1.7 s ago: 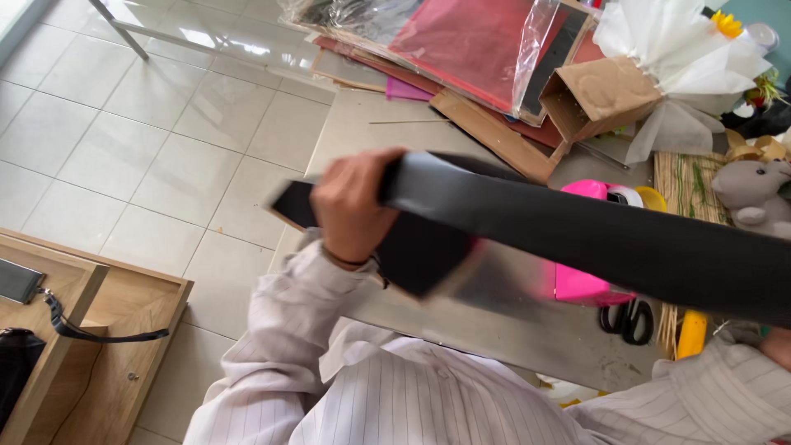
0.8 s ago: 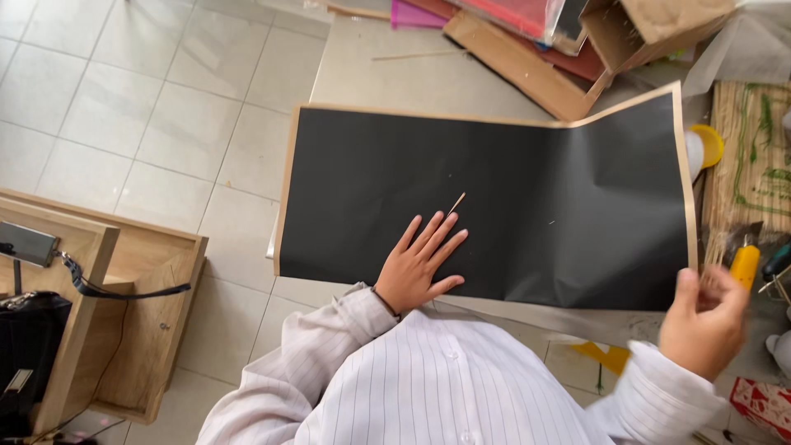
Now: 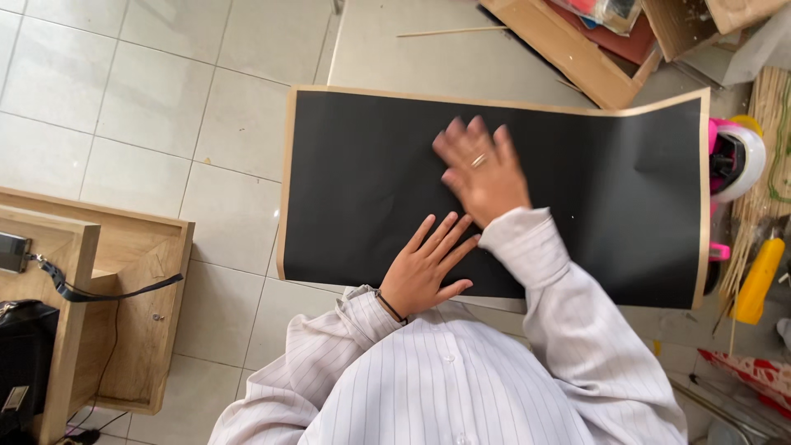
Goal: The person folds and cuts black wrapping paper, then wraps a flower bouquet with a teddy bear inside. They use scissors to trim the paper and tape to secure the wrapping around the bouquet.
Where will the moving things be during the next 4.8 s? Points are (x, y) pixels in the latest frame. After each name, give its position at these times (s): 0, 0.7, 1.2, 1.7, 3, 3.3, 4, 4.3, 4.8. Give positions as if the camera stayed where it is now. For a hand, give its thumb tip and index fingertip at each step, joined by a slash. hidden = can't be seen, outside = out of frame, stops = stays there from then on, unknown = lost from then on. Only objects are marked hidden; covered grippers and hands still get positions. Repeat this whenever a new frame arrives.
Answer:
black wrapping paper with gold border: (494, 198) (463, 196) (506, 193) (437, 191) (459, 189) (475, 171) (490, 175) (487, 178) (545, 201)
left hand: (477, 289)/(483, 241) (474, 280)/(483, 234) (480, 288)/(484, 232) (473, 289)/(464, 243) (377, 237)/(333, 201) (498, 226)/(494, 187) (496, 269)/(497, 220) (466, 282)/(464, 224) (373, 213)/(339, 186)
right hand: (444, 179)/(437, 144) (558, 276)/(585, 244) (614, 302)/(594, 311) (514, 267)/(495, 241) (488, 276)/(493, 242) (487, 274)/(491, 241) (519, 276)/(510, 250) (512, 263)/(510, 251) (638, 292)/(642, 294)

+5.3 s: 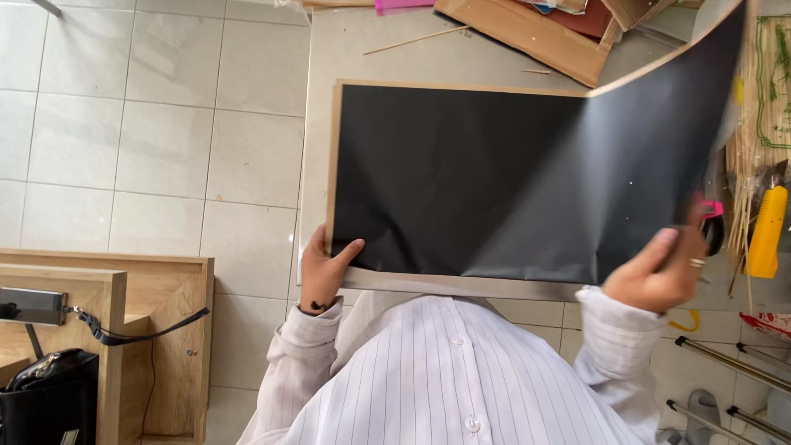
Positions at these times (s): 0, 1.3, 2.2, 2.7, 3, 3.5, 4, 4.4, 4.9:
black wrapping paper with gold border: (531, 183) (441, 169) (437, 175) (445, 184) (435, 159) (398, 116) (402, 105) (364, 141) (359, 140)
flower bouquet with teddy bear in cardboard base: (655, 12) (655, 12) (655, 12) outside (572, 37) (472, 203) (465, 200) (457, 172) (468, 170)
left hand: (361, 247)/(351, 235) (371, 235)/(373, 262) (360, 242)/(349, 256) (358, 226)/(337, 252) (355, 190)/(341, 212) (344, 168)/(324, 190) (351, 167)/(331, 188) (345, 147)/(307, 161) (335, 191)/(372, 210)
right hand: (676, 238)/(697, 210) (543, 226)/(550, 201) (683, 50)/(657, 47) outside (661, 179)/(652, 118) (596, 263)/(581, 227) (515, 307)/(525, 226) (514, 261)/(519, 190) (508, 257)/(522, 194)

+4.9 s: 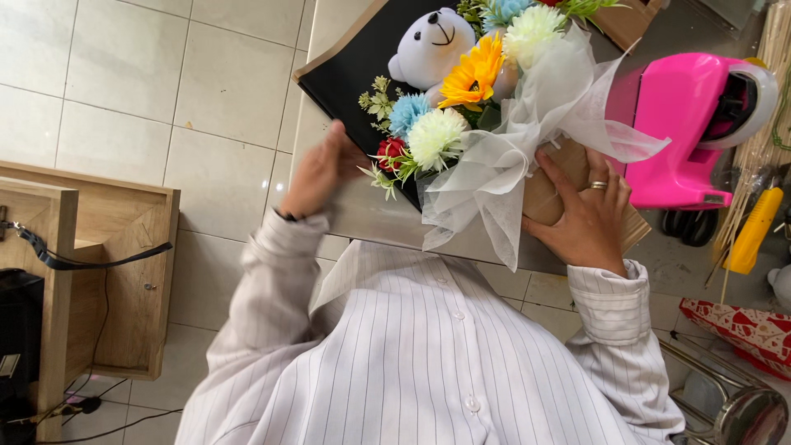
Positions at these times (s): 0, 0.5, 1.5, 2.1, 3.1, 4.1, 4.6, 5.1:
black wrapping paper with gold border: (371, 74) (369, 79) (360, 80) (360, 80) (360, 80) (355, 87) (399, 116) (447, 120)
flower bouquet with teddy bear in cardboard base: (507, 121) (507, 119) (511, 124) (506, 121) (504, 118) (505, 119) (578, 57) hidden
left hand: (337, 129)/(374, 158) (442, 231)/(452, 199) (358, 340)/(343, 341) (342, 308)/(324, 311) (375, 336)/(340, 332) (416, 212)/(392, 239) (324, 88)/(303, 71) (328, 169)/(325, 170)
right hand: (512, 227)/(541, 162) (508, 227)/(537, 163) (503, 230)/(533, 164) (501, 226)/(534, 165) (500, 229)/(535, 163) (503, 229)/(533, 166) (565, 187)/(638, 88) (574, 37)/outside

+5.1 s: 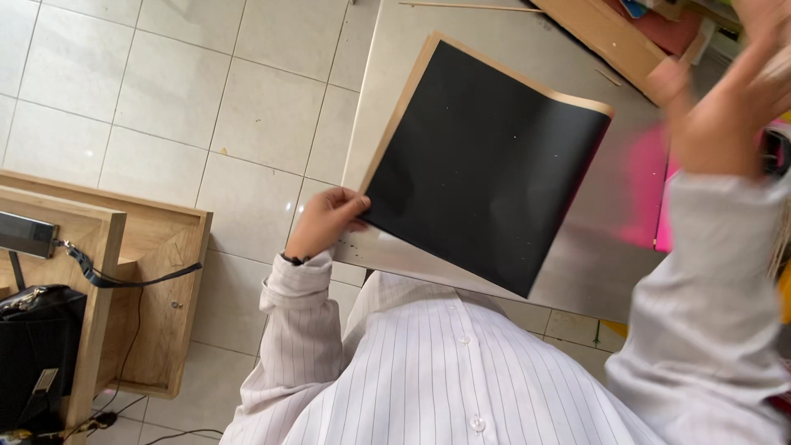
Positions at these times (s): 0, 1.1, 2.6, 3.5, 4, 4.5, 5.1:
black wrapping paper with gold border: (482, 163) (526, 168) (552, 177) (522, 170) (523, 166) (512, 164) (516, 158)
left hand: (369, 207)/(365, 207) (424, 243)/(414, 239) (491, 256)/(483, 211) (466, 249)/(457, 208) (528, 222)/(523, 183) (556, 226)/(545, 179) (559, 228)/(561, 186)
right hand: (615, 103)/(709, 36) (633, 275)/(638, 243) (550, 224)/(560, 190) (532, 215)/(540, 180) (531, 217)/(539, 180) (577, 146)/(588, 112) (591, 230)/(609, 196)

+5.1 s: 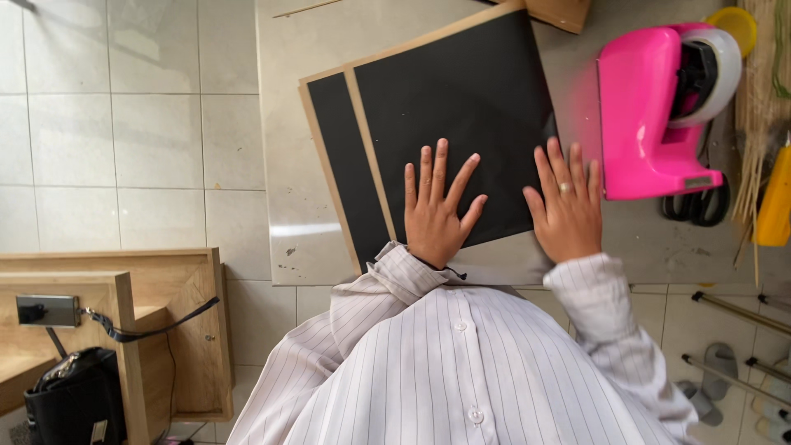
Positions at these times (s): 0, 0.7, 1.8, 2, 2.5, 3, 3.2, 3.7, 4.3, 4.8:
black wrapping paper with gold border: (435, 138) (450, 138) (441, 130) (440, 134) (435, 127) (428, 135) (428, 136) (424, 145) (416, 144) (415, 144)
black-handled scissors: (696, 198) (696, 198) (633, 303) (607, 303) (588, 280) (575, 259) (577, 243) (590, 172) (590, 77) (790, 131)
left hand: (488, 202)/(477, 159) (553, 196)/(555, 154) (566, 229)/(549, 153) (563, 231)/(549, 153) (565, 219)/(546, 151) (554, 204)/(547, 152) (555, 204)/(548, 152) (563, 220)/(546, 150) (562, 237)/(536, 149) (555, 242)/(552, 179)
right hand: (525, 195)/(535, 155) (631, 233)/(606, 212) (609, 332)/(644, 300) (584, 342)/(627, 310) (562, 310)/(607, 287) (565, 295)/(587, 273) (565, 280)/(583, 262) (563, 209)/(597, 219) (574, 122)/(600, 141) (763, 160)/(787, 177)

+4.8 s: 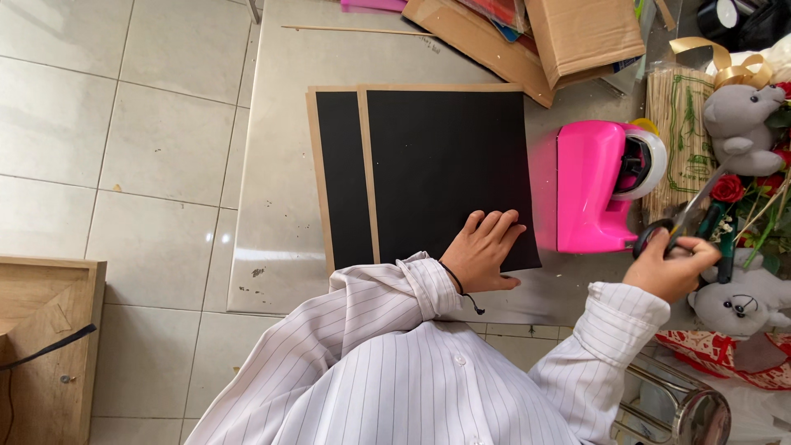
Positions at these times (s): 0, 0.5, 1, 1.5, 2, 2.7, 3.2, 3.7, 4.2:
black wrapping paper with gold border: (414, 180) (409, 179) (409, 179) (409, 179) (440, 185) (394, 175) (415, 177) (434, 184) (426, 173)
cut piece of black wrapping paper: (447, 177) (446, 175) (472, 184) (579, 218) (699, 137) outside outside outside hidden
black-handled scissors: (684, 219) (651, 237) (643, 251) (643, 251) (643, 251) (643, 251) (643, 251) (643, 251) (638, 245)
pink tape dispenser: (606, 185) (606, 185) (606, 185) (606, 185) (606, 185) (606, 185) (629, 179) (641, 174) (641, 174)
left hand: (518, 287)/(520, 231) (525, 264)/(511, 261) (538, 275)/(527, 273) (573, 299)/(577, 283) (435, 281)/(465, 240) (466, 239)/(472, 193) (491, 190)/(480, 145) (524, 252)/(513, 189) (522, 235)/(519, 186)
right hand: (667, 237)/(684, 252) (658, 257)/(671, 262) (579, 286)/(610, 235) (575, 261)/(554, 258) outside (673, 205)/(687, 188) (592, 223)/(649, 199) (644, 264)/(658, 258) (607, 277)/(638, 259)

